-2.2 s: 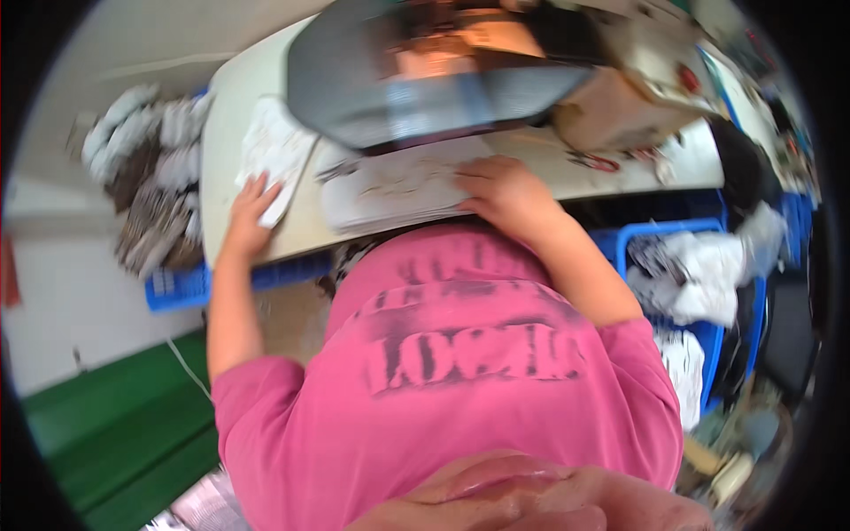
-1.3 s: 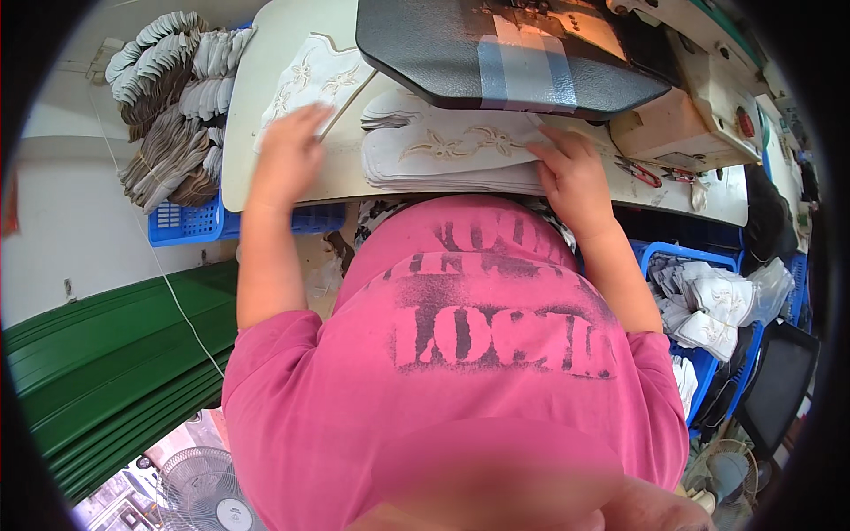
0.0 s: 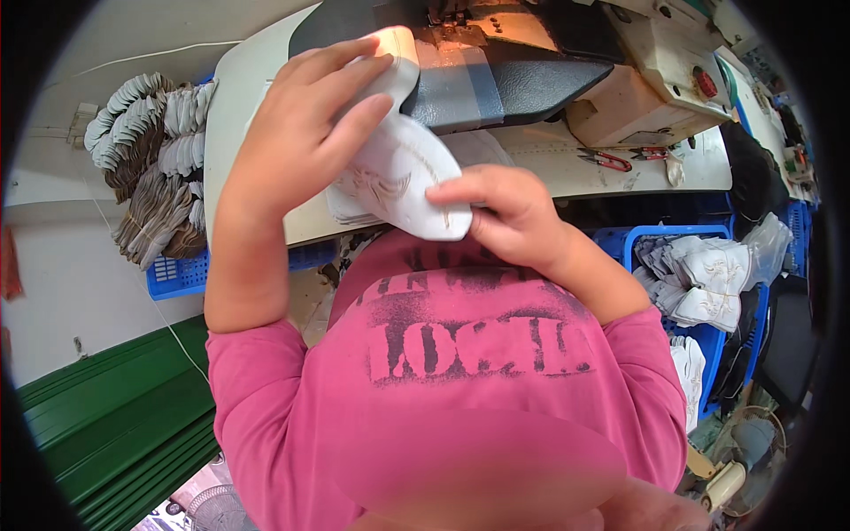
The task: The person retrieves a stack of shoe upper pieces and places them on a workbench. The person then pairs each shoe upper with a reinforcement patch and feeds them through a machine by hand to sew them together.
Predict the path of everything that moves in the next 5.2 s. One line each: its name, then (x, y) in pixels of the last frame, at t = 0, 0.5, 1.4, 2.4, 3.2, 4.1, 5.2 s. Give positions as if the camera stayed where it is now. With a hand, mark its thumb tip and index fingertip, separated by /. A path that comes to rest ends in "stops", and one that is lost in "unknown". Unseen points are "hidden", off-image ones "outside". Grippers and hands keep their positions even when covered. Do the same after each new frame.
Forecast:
white embroidered shoe upper with brown backing: (388, 157) (412, 163) (391, 156) (396, 135) (434, 123) (393, 67) (383, 15)
left hand: (375, 106)/(384, 61) (440, 69)/(443, 37) (430, 63)/(438, 31) (435, 49)/(440, 30) (441, 64)/(435, 39) (374, 35)/(406, 31) (400, 60)/(414, 49)
right hand: (460, 213)/(425, 193) (499, 209)/(483, 186) (483, 206)/(459, 179) (501, 167)/(485, 144) (565, 80)/(542, 62) (499, 94)/(491, 74) (466, 110)/(455, 97)

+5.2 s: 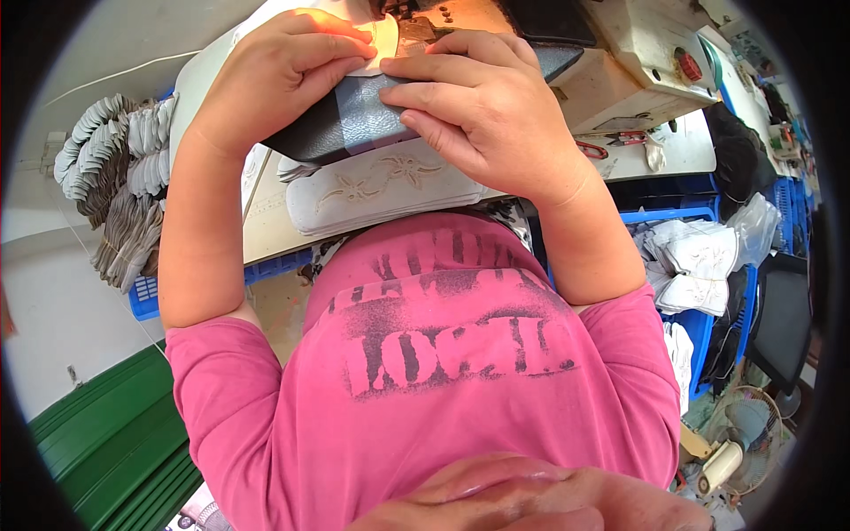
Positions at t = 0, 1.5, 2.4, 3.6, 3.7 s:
white embroidered shoe upper with brown backing: (319, 19) (367, 166) (368, 172) (364, 97) (392, 84)
left hand: (341, 65)/(356, 50) (367, 82)/(373, 54) (362, 63)/(383, 32) (361, 67)/(344, 48) (389, 63)/(367, 42)
right hand: (413, 114)/(401, 101) (441, 255)/(377, 244) (447, 280)/(409, 268) (435, 162)/(417, 148) (445, 147)/(429, 130)

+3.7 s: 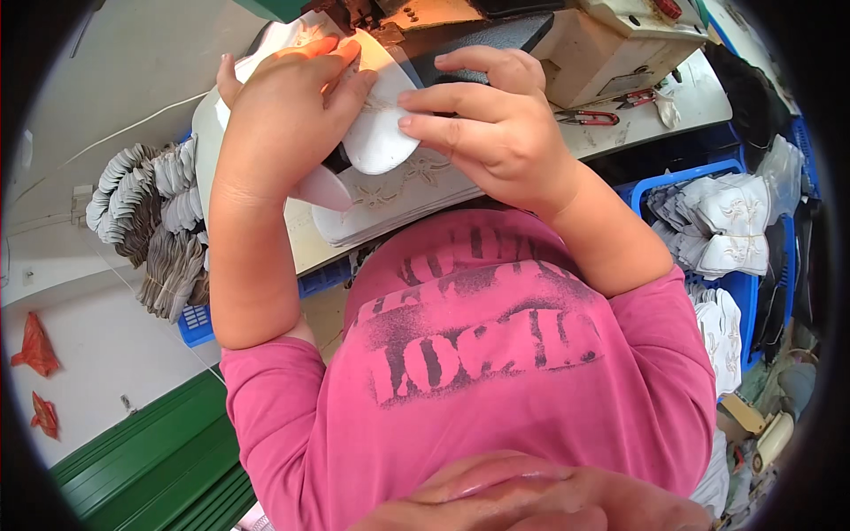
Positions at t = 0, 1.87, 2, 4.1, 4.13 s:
white embroidered shoe upper with brown backing: (372, 96) (224, 129) (212, 133) (241, 213) (241, 213)
white embroidered shoe upper with brown backing: (398, 189) (398, 189) (398, 189) (403, 257) (402, 260)
left hand: (364, 77)/(343, 62) (208, 113)/(206, 105) (167, 126)/(182, 118) (390, 211)/(403, 180) (390, 223)/(404, 187)
right hand: (437, 143)/(414, 130) (460, 195)/(447, 176) (460, 195)/(450, 176) (467, 316)/(447, 316) (468, 318)/(449, 317)

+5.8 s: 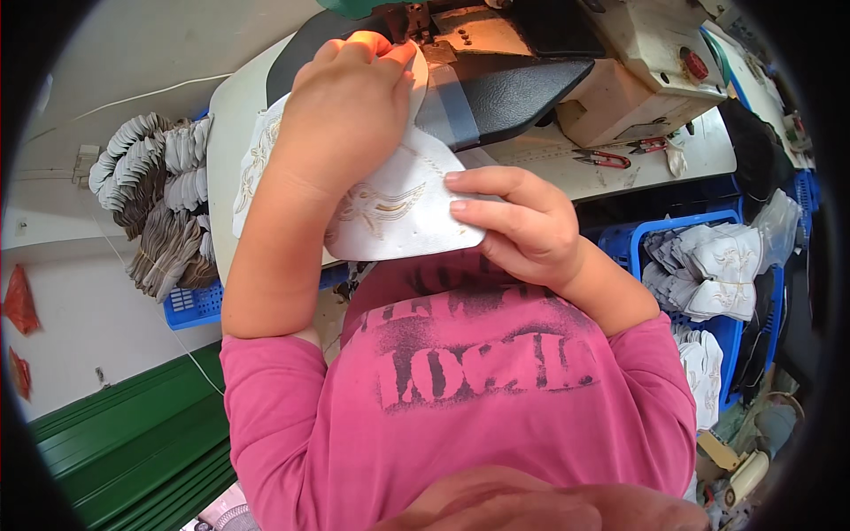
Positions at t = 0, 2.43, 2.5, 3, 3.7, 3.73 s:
white embroidered shoe upper with brown backing: (388, 189) (403, 107) (400, 102) (390, 83) (361, 34) (359, 31)
left hand: (400, 76)/(403, 53) (397, 92)/(392, 62) (383, 94)/(381, 70) (367, 81)/(381, 57) (380, 85)/(395, 74) (381, 83)/(396, 74)
right hand: (474, 227)/(456, 208) (504, 85)/(493, 80) (495, 95)/(486, 89) (456, 132)/(453, 123) (448, 144)/(441, 123) (447, 145)/(441, 123)

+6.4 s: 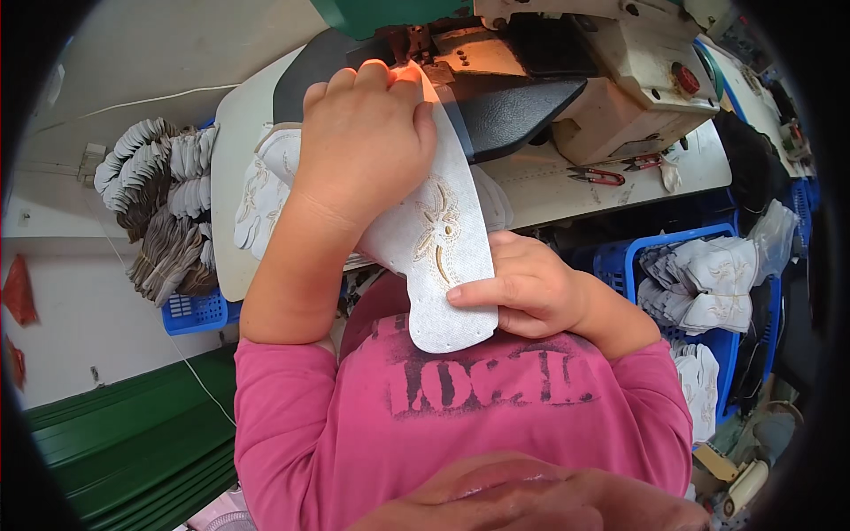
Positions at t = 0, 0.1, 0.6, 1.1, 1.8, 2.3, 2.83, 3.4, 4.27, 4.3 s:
white embroidered shoe upper with brown backing: (418, 219) (418, 219) (446, 210) (445, 204) (407, 213) (404, 198) (411, 156) (403, 100) (338, 61) (334, 65)
left hand: (412, 107)/(408, 77) (412, 108)/(407, 79) (432, 100)/(413, 85) (430, 97)/(411, 88) (410, 108)/(408, 79) (406, 106)/(402, 81) (404, 101)/(391, 79) (404, 113)/(381, 83) (349, 65)/(344, 50) (339, 72)/(337, 54)
right hand: (476, 311)/(447, 299) (475, 312)/(449, 300) (505, 293)/(487, 278) (510, 288)/(496, 273) (477, 304)/(451, 297) (482, 293)/(456, 287) (479, 230)/(460, 213) (448, 172)/(437, 155) (461, 233)/(450, 210) (461, 244)/(448, 221)

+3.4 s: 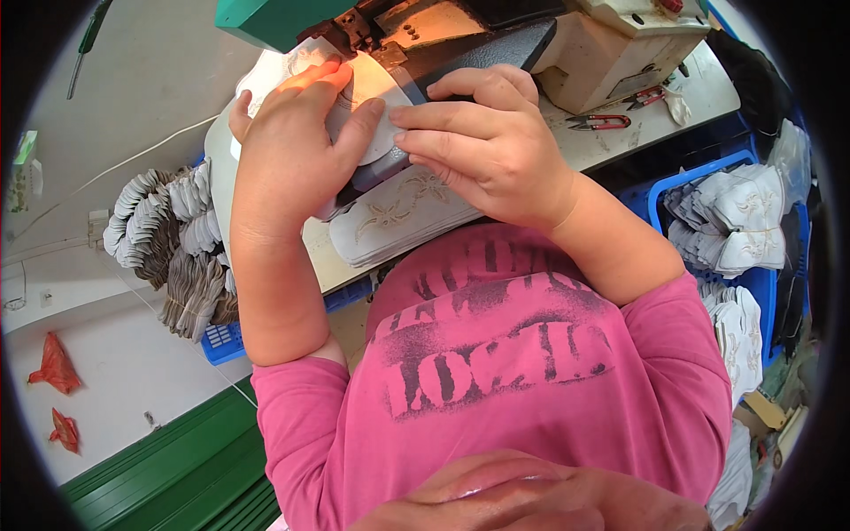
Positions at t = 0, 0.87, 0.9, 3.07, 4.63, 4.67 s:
white embroidered shoe upper with brown backing: (359, 96) (295, 71) (291, 77) (273, 196) (210, 162) (210, 162)
white embroidered shoe upper with brown backing: (402, 208) (402, 208) (402, 208) (402, 208) (259, 199) (245, 216)
left hand: (368, 108)/(338, 83) (304, 73)/(298, 59) (296, 84)/(291, 65) (296, 237)/(294, 215) (236, 205)/(246, 176) (222, 217)/(229, 186)
right hand: (427, 158)/(409, 144) (460, 217)/(440, 198) (463, 228)/(442, 209) (497, 192)/(485, 183) (502, 172)/(480, 150) (500, 176)/(476, 157)

